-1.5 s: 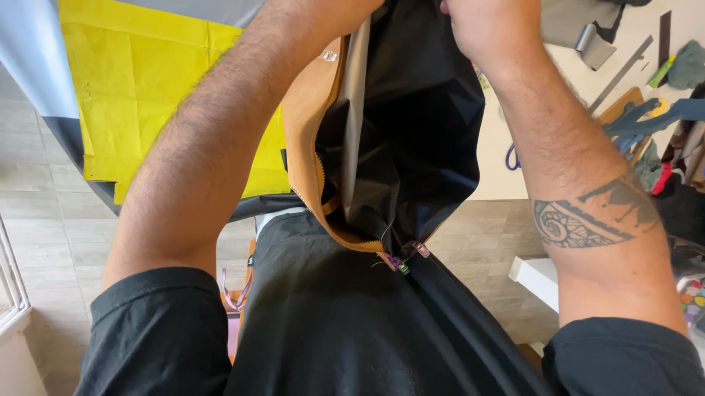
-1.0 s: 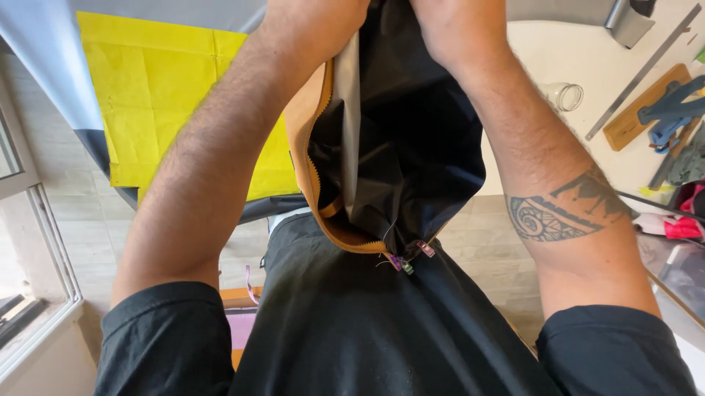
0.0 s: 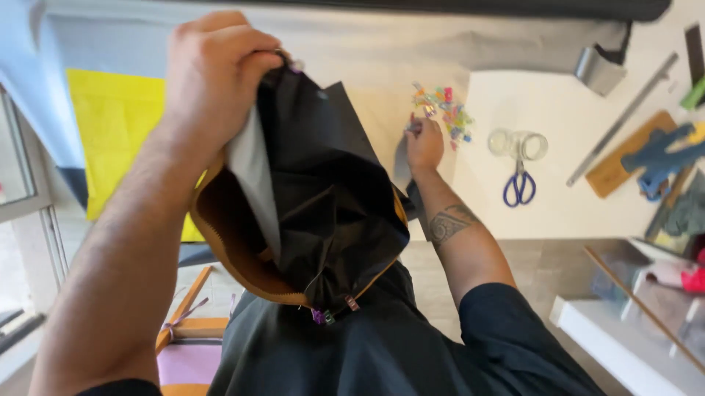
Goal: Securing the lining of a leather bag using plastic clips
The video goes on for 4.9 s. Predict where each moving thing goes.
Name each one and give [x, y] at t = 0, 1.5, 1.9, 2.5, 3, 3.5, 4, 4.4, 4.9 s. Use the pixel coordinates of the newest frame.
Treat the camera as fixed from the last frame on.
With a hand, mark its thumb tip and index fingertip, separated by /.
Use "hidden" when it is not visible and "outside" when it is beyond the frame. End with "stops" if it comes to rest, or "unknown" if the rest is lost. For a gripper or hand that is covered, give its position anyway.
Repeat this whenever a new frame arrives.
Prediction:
tan leather bag with black lining: [300, 192] [298, 173] [288, 178] [312, 180] [322, 174] [277, 230] [289, 226] [303, 227] [296, 227]
left hand: [278, 49]/[277, 47] [283, 55]/[256, 49] [258, 62]/[244, 68] [252, 140]/[233, 111] [225, 213]/[219, 213] [205, 161]/[226, 146] [355, 232]/[374, 204] [315, 226]/[337, 221] [302, 243]/[308, 224]

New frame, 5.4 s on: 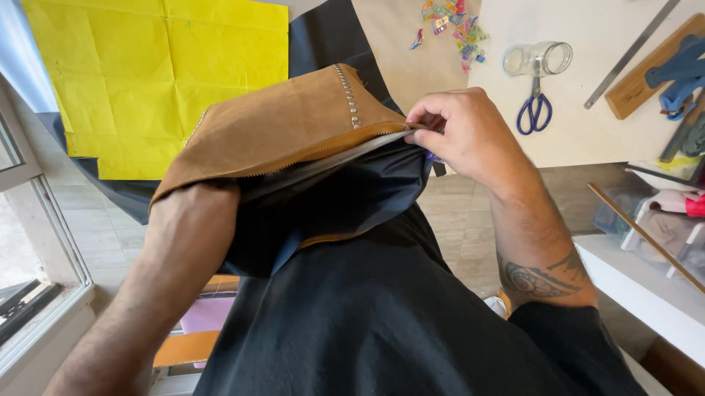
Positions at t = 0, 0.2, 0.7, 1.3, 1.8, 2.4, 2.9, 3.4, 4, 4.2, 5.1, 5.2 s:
tan leather bag with black lining: [297, 160] [303, 156] [303, 157] [309, 156] [311, 150] [293, 159] [282, 169] [281, 171] [284, 172] [280, 173] [273, 168] [275, 166]
pink plastic clip: hidden hidden hidden hidden [475, 57] [412, 116] [401, 113] [384, 115] hidden hidden hidden hidden
left hand: [217, 204]/[233, 208] [277, 182]/[280, 172] [387, 127]/[376, 123] [384, 129]/[376, 132] [387, 127]/[375, 139] [375, 120]/[368, 128] [369, 119]/[357, 125] [374, 119]/[358, 128] [254, 188]/[253, 184] [240, 176]/[229, 167] [227, 155]/[230, 152] [229, 146]/[227, 150]
right hand: [417, 135]/[411, 127] [416, 135]/[413, 128] [417, 129]/[410, 125] [554, 37]/[551, 38] [470, 54]/[471, 55] [414, 106]/[409, 105] [423, 104]/[403, 105] [395, 116]/[390, 114] [344, 139]/[346, 137] [343, 132]/[347, 133] [344, 122]/[343, 120] [344, 121]/[345, 119]

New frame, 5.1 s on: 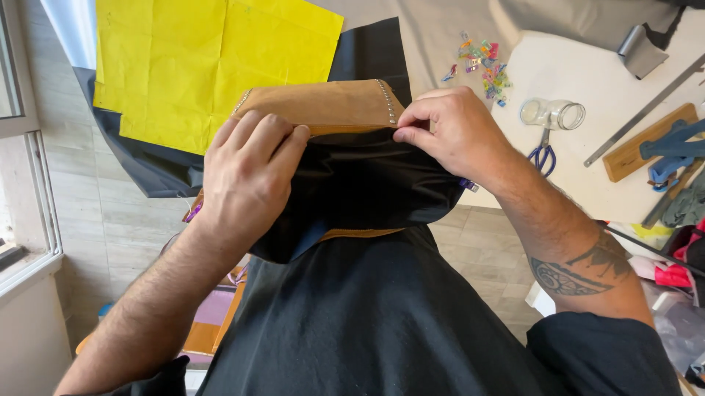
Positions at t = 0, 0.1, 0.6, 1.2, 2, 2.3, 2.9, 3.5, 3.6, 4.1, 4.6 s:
tan leather bag with black lining: [331, 160] [332, 159] [338, 162] [360, 164] [355, 159] [348, 165] [336, 161] [312, 173] [308, 173] [303, 163] [282, 168]
yellow plastic clip: hidden hidden hidden [492, 180] [488, 180] [484, 182] hidden hidden hidden [449, 196] hidden
clear plastic clip: hidden hidden hidden hidden [498, 74] [446, 102] [398, 149] hidden hidden hidden hidden
left hand: [307, 138]/[303, 135] [309, 129]/[301, 133] [361, 127]/[350, 143] [371, 128]/[363, 148] [371, 133]/[358, 150] [372, 150]/[383, 150] [369, 155]/[369, 156] [267, 218]/[233, 219] [265, 232]/[234, 210] [220, 166]/[214, 171] [199, 153]/[204, 135]
right hand: [397, 132]/[397, 131] [397, 131]/[399, 130] [395, 139]/[403, 138] [524, 83]/[527, 77] [494, 74]/[508, 78] [446, 106]/[454, 102] [398, 147]/[427, 142] [327, 168]/[337, 153] [324, 151]/[336, 145] [344, 107]/[348, 108] [279, 126]/[282, 115]

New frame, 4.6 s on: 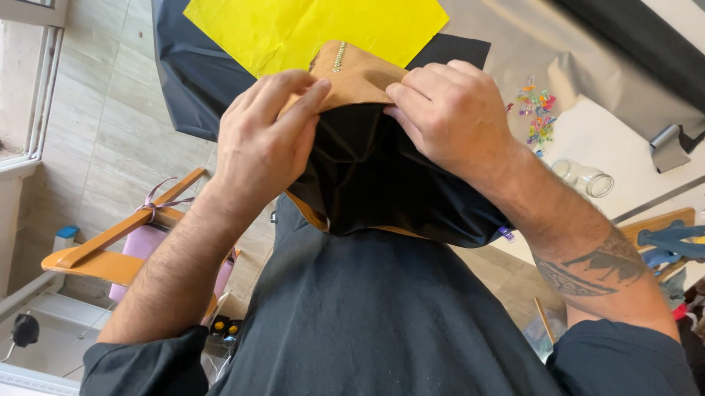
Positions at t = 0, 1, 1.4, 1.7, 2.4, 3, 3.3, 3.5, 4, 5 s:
tan leather bag with black lining: [380, 143] [375, 144] [374, 146] [376, 143] [394, 141] [416, 142] [425, 142] [414, 145] [441, 145] [419, 146]
yellow plastic clip: hidden hidden [505, 237] [504, 236] hidden hidden [513, 239] [493, 247] [535, 238] [535, 234]
pink plastic clip: hidden hidden [497, 207] [496, 204] hidden hidden [499, 206] [478, 215] [524, 207] [527, 202]
clear plastic clip: hidden hidden [471, 174] [471, 170] hidden hidden [464, 169] [442, 178] [488, 172] [498, 164]
green plastic clip: hidden hidden hidden hidden hidden hidden hidden hidden [546, 141] [578, 113]
left hand: [314, 100]/[327, 84] [334, 108]/[361, 104] [326, 111]/[337, 108] [338, 112]/[352, 102] [393, 113]/[376, 107] [390, 116]/[380, 116] [379, 114]/[374, 115] [359, 119]/[358, 121] [400, 108]/[388, 116] [401, 101]/[395, 102]
right hand: [385, 102]/[394, 92] [384, 98]/[373, 97] [383, 116]/[373, 106] [385, 106]/[378, 104] [413, 123]/[422, 124] [423, 140]/[436, 119] [561, 143]/[564, 139] [551, 157]/[554, 147] [549, 147]/[554, 134] [604, 104]/[605, 98]

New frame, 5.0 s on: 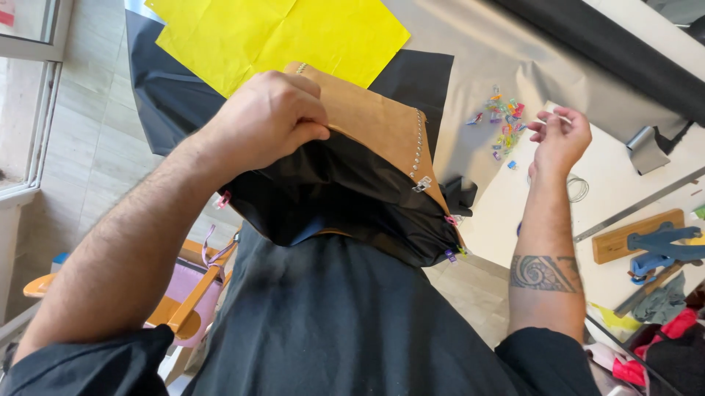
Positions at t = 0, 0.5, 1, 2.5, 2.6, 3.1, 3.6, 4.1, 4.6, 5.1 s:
tan leather bag with black lining: [347, 171] [323, 172] [311, 167] [327, 161] [327, 160] [333, 157] [368, 159] [362, 159] [348, 154] [340, 147]
yellow plastic clip: [460, 252] [438, 253] [423, 251] [437, 247] [436, 248] [452, 252] [465, 256] [471, 249] [463, 241] [458, 242]
pink plastic clip: [452, 220] [431, 222] [417, 222] [428, 217] [431, 218] [442, 222] [452, 225] [460, 217] [454, 211] [448, 210]
clear plastic clip: [423, 185] [407, 189] hidden [401, 190] [403, 190] [409, 191] [415, 191] [426, 184] [422, 180] [419, 180]
green plastic clip: [531, 128] [358, 145] [342, 144] [373, 163] [376, 158] [375, 163] [375, 167] [387, 157] stops
purple plastic clip: hidden hidden hidden hidden hidden hidden [499, 157] [466, 130] [466, 130] [457, 121]
left hand: [324, 129]/[319, 130] [324, 136]/[317, 133] [317, 138]/[312, 142] [309, 137]/[306, 137] [309, 139]/[307, 137] [316, 141]/[308, 139] [323, 143]/[317, 141] [331, 136]/[321, 134] [327, 134]/[315, 133] [321, 129]/[315, 130]
right hand: [553, 118]/[554, 112] [370, 134]/[362, 137] [359, 144]/[368, 149] [381, 163]/[384, 158] [361, 170]/[363, 145] [336, 156]/[352, 131] [499, 164]/[503, 150] [509, 139]/[514, 122] [478, 119]/[474, 107] [460, 116]/[457, 117]

